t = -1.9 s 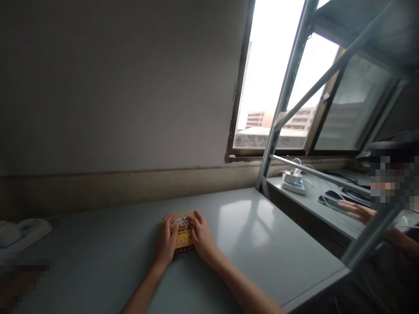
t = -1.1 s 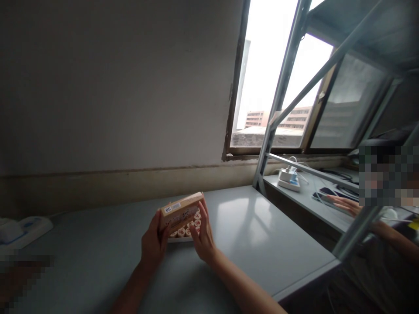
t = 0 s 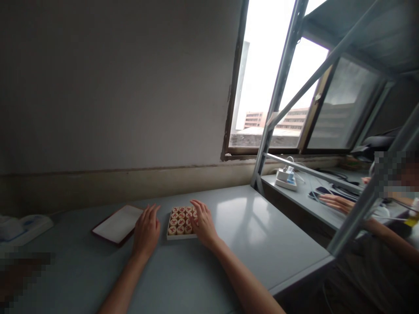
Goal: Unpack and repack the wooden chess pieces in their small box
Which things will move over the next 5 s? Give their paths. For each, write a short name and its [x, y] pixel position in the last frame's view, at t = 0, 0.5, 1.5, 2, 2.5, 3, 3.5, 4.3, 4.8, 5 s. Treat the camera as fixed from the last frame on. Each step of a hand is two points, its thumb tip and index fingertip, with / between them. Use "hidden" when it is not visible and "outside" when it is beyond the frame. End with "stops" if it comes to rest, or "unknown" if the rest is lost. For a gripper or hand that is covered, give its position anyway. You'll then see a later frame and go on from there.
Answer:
round wooden chess piece: hidden hidden hidden [196, 208] [210, 206] stops
round wooden chess piece: hidden hidden hidden hidden hidden [198, 213] [215, 209] stops
round wooden chess piece: hidden hidden hidden hidden hidden hidden hidden [200, 217] [217, 213] [219, 213]
left hand: [156, 219]/[160, 207] [158, 219]/[162, 209] [165, 209]/[170, 206] [171, 211]/[173, 209] stops
right hand: [193, 217]/[191, 202] [194, 218]/[190, 205] [198, 206]/[195, 205] [197, 208]/[196, 207] [210, 203]/[210, 201] [197, 216]/[198, 212] [214, 205]/[218, 204] [200, 217]/[202, 213] [215, 211]/[220, 211] [204, 214]/[204, 212]

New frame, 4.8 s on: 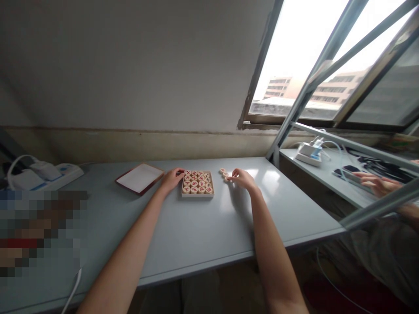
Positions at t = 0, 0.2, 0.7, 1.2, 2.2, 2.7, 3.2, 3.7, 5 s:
round wooden chess piece: [222, 171] [222, 171] [222, 171] [222, 171] [234, 170] [240, 171] stops
round wooden chess piece: [229, 179] [231, 179] [236, 179] [242, 179] stops
round wooden chess piece: hidden hidden [212, 188] [229, 185] [238, 184] [242, 183] stops
round wooden chess piece: hidden hidden hidden hidden hidden [206, 176] [212, 170] hidden [234, 170]
right hand: [227, 177]/[232, 177] [216, 178]/[216, 176] [212, 189]/[212, 184] [229, 183]/[235, 184] [238, 176]/[233, 168] [205, 180]/[200, 176] [212, 171]/[213, 169] [225, 169]/[223, 162] [206, 183]/[202, 179]

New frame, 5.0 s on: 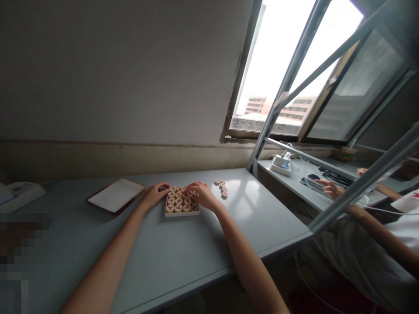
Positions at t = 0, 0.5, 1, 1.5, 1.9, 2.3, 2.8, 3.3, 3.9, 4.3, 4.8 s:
round wooden chess piece: [187, 193] [190, 192] [193, 189] [207, 187] [214, 184] [215, 185] [215, 185] [215, 185] [215, 185] [215, 185] hidden
round wooden chess piece: hidden hidden hidden hidden hidden [187, 199] [187, 196] [205, 192] [219, 190] [219, 190] hidden
round wooden chess piece: hidden hidden hidden hidden hidden hidden hidden hidden [187, 207] [186, 205] [210, 195]
right hand: [190, 197]/[185, 193] [189, 197]/[189, 192] [192, 194]/[192, 189] [207, 186]/[208, 183] [216, 186]/[212, 184] [192, 204]/[185, 199] [189, 203]/[187, 195] [206, 193]/[205, 189] [193, 201]/[188, 197] [191, 210]/[184, 205] [210, 195]/[212, 192]

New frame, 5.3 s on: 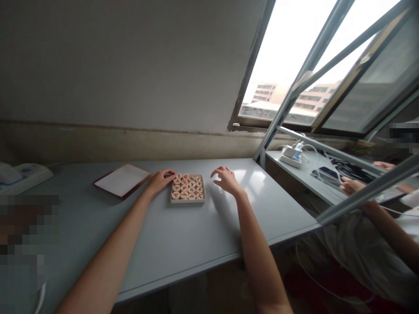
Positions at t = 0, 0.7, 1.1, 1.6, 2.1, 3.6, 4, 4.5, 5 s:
round wooden chess piece: hidden [191, 179] [195, 177] [199, 172] [218, 174] hidden hidden hidden hidden
round wooden chess piece: hidden hidden hidden hidden hidden hidden [188, 190] [212, 173] hidden
right hand: [215, 181]/[211, 177] [190, 182]/[190, 180] [195, 178]/[194, 174] [200, 173]/[200, 170] [218, 171]/[215, 167] [214, 175]/[210, 170] [193, 197]/[183, 191] [212, 173]/[210, 171] [206, 181]/[201, 176]

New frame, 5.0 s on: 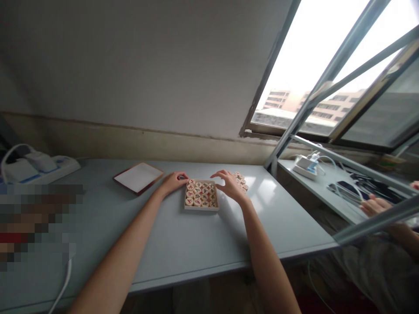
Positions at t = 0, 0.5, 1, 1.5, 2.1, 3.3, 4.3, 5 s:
round wooden chess piece: hidden [197, 199] [232, 185] hidden hidden hidden hidden hidden
round wooden chess piece: hidden hidden hidden [193, 184] [225, 176] hidden hidden hidden
right hand: [217, 185]/[212, 179] [201, 204]/[196, 198] [234, 185]/[232, 184] [199, 189]/[192, 182] [224, 174]/[225, 175] [206, 182]/[205, 178] [204, 188]/[204, 183] [201, 207]/[194, 200]

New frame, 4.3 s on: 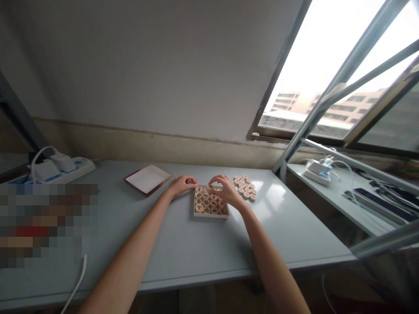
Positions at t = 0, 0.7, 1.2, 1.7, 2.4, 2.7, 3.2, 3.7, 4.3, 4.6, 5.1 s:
chess box tray: [211, 202] [210, 204] [209, 201] [210, 201] [200, 195] [196, 195] [196, 196] [196, 195] [197, 194] [196, 196] [196, 190]
round wooden chess piece: hidden [199, 208] [228, 184] [235, 188] hidden hidden hidden hidden hidden hidden hidden
round wooden chess piece: hidden hidden hidden hidden [212, 186] [210, 186] [209, 187] [222, 181] hidden hidden hidden
left hand: [197, 186]/[196, 186] [197, 186]/[197, 185] [197, 186]/[196, 184] [197, 186]/[197, 185] [188, 180]/[188, 179] [187, 179]/[186, 179] [188, 180]/[188, 179] [187, 180]/[188, 180] [187, 180]/[188, 180] [187, 180]/[188, 180] [184, 178]/[184, 178]
right hand: [210, 192]/[211, 186] [208, 210]/[200, 203] [228, 187]/[228, 183] [236, 190]/[234, 186] [208, 185]/[212, 184] [207, 188]/[210, 185] [208, 185]/[208, 184] [220, 183]/[219, 180] [216, 183]/[219, 176] [225, 179]/[228, 175] [206, 186]/[205, 186]

